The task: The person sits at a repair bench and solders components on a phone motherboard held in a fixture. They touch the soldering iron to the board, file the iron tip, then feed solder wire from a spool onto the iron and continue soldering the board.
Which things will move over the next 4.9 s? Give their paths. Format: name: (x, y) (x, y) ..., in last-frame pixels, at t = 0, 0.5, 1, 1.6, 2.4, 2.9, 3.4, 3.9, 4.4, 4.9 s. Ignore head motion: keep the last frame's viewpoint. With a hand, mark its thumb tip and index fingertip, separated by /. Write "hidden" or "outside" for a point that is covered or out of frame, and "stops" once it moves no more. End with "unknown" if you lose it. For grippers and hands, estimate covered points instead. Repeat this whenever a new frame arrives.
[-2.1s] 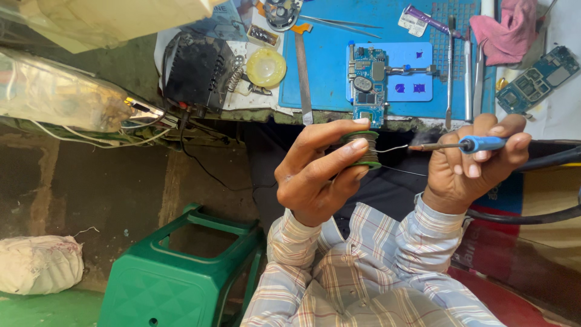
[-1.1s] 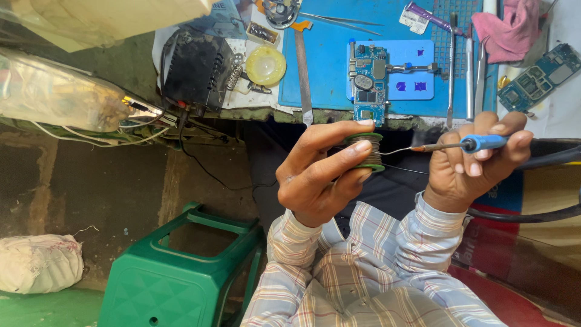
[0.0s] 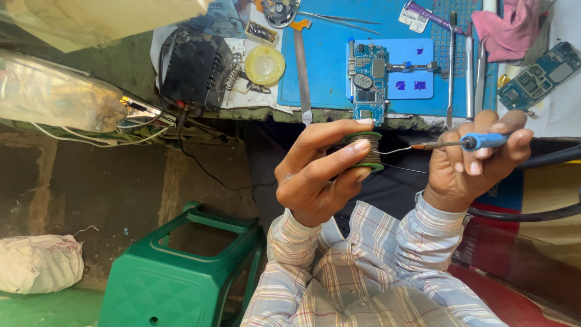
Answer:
green spool of solder wire: (364, 151) (364, 150) (364, 151) (365, 148) (373, 142) (373, 143) (369, 144) (364, 145) stops
blue-handled soldering iron: (472, 142) (472, 143) (471, 142) (470, 143) (470, 141) (469, 142) (466, 144) (465, 144) (463, 145) (460, 147)
left hand: (373, 168)/(362, 141) (371, 169)/(361, 142) (371, 171)/(361, 143) (374, 168)/(362, 141) (382, 157)/(371, 131) (381, 159)/(372, 131) (375, 158)/(365, 131) (370, 159)/(359, 132) (365, 157)/(356, 132) (365, 155)/(356, 131)

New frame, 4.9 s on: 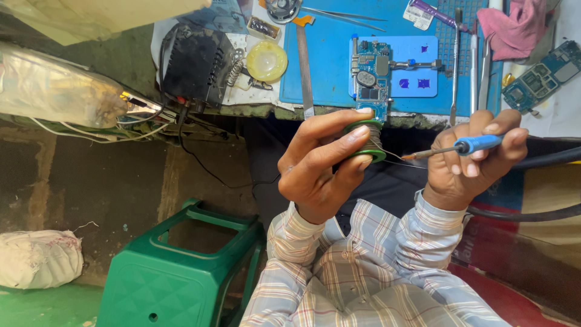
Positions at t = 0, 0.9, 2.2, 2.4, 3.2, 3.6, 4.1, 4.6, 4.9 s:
green spool of solder wire: (366, 141) (364, 133) (442, 160) (444, 168) (434, 148) (439, 127) stops
blue-handled soldering iron: (465, 146) (504, 146) (508, 155) (517, 156) (519, 174) (495, 160) (489, 148) stops
left hand: (371, 154)/(362, 129) (371, 147)/(362, 126) (444, 179)/(438, 152) (445, 183)/(442, 160) (435, 159)/(438, 142) (443, 138)/(445, 117) stops
right hand: (528, 135)/(494, 142) (557, 141)/(527, 145) (470, 183)/(490, 185) (464, 183)/(495, 187) (531, 222)/(543, 197) (521, 190)/(520, 184) (522, 169)/(513, 167) stops

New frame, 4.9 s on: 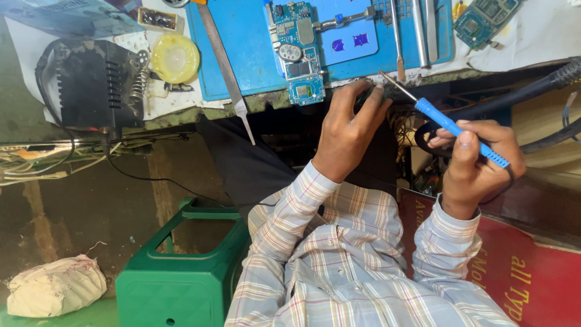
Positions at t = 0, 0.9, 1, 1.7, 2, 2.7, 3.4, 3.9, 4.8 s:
green spool of solder wire: (369, 98) (342, 141) (337, 141) (328, 138) (328, 137) (325, 136) (321, 134) (320, 135) (308, 134)
blue-handled soldering iron: (431, 111) (432, 111) (434, 111) (428, 112) (424, 113) (436, 114) (427, 102) (428, 95) (494, 67)
left hand: (385, 104)/(379, 85) (355, 147)/(349, 132) (349, 147)/(342, 133) (341, 143)/(333, 130) (340, 143)/(332, 130) (335, 143)/(327, 130) (330, 142)/(322, 130) (328, 141)/(321, 131) (316, 141)/(308, 130)
right hand: (470, 132)/(464, 129) (475, 131)/(468, 130) (476, 131)/(468, 128) (465, 133)/(461, 132) (452, 132)/(454, 128) (463, 143)/(469, 128) (465, 117)/(467, 112) (468, 102)/(469, 99) (580, 69)/(542, 84)

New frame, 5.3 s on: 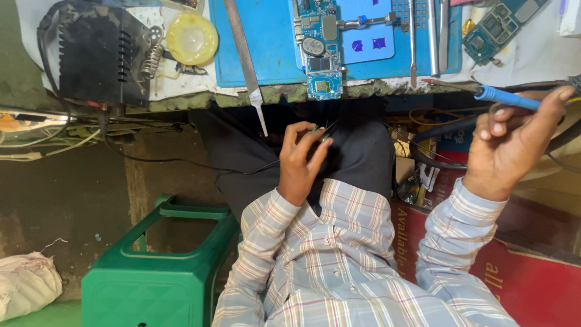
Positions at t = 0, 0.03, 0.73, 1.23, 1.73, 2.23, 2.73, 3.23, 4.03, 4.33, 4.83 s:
green spool of solder wire: (319, 135) (320, 137) (290, 81) (262, 27) stops
blue-handled soldering iron: (495, 95) (493, 96) (457, 113) (407, 137) (380, 138) (375, 138) (383, 140) (374, 137) (377, 136) (375, 136) (373, 137)
left hand: (330, 142)/(322, 131) (330, 144)/(323, 132) (275, 26)/(268, 3) (323, 135)/(320, 125) (303, 109)/(309, 100) stops
right hand: (560, 111)/(520, 121) (559, 112)/(518, 121) (501, 136)/(477, 133) (448, 159)/(443, 146) (405, 164)/(414, 147) (398, 168)/(408, 148) (406, 169)/(417, 151) (399, 168)/(407, 149) (402, 165)/(412, 149) (398, 166)/(409, 148) (394, 168)/(407, 150)

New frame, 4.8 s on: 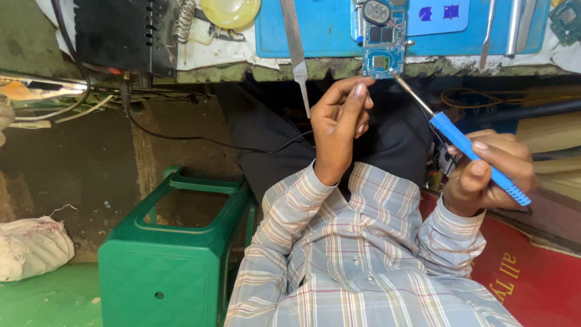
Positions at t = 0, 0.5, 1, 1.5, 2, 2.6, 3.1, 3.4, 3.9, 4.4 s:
blue-handled soldering iron: (448, 129) (447, 131) (445, 132) (445, 131) (449, 134) (466, 123) (515, 115) (528, 126) (496, 116) (480, 102)
left hand: (360, 90)/(370, 79) (359, 90)/(369, 79) (359, 90)/(370, 80) (360, 90)/(370, 80) (360, 91)/(371, 81) (369, 102)/(376, 89) (399, 67)/(425, 36) (396, 62)/(412, 48) (404, 57)/(414, 43) (409, 55)/(412, 42)
right hand: (478, 169)/(489, 147) (477, 170)/(485, 148) (474, 173)/(484, 150) (475, 169)/(480, 148) (476, 175)/(486, 152) (495, 161)/(508, 141) (541, 159)/(551, 138) (555, 166)/(558, 146) (531, 152)/(533, 132) (513, 131)/(516, 114)

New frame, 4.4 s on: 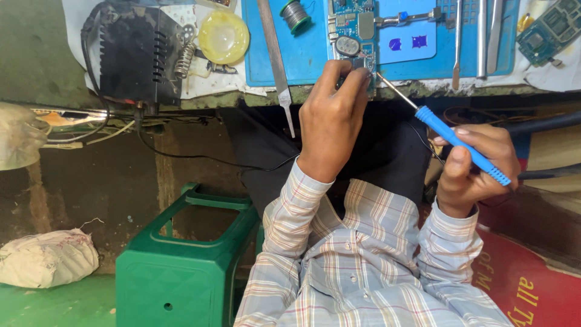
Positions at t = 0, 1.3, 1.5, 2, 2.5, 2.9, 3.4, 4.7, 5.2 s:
blue-handled soldering iron: (433, 122) (420, 128) (421, 127) (472, 86) (462, 15) (435, 21) (310, 160) (174, 96) (174, 96)
left hand: (365, 83)/(364, 72) (364, 83)/(360, 74) (365, 83)/(361, 73) (364, 84)/(362, 74) (364, 85)/(362, 77) (372, 96)/(362, 88) (343, 199)/(338, 194) (307, 176)/(287, 153) (302, 193)/(310, 191)
right hand: (460, 148)/(468, 133) (436, 153)/(443, 141) (440, 156)/(447, 141) (469, 124)/(482, 106) (476, 32)/(478, 22) (499, 88)/(473, 66) (336, 230)/(355, 212) (191, 240)/(187, 192) (464, 87)/(473, 84)

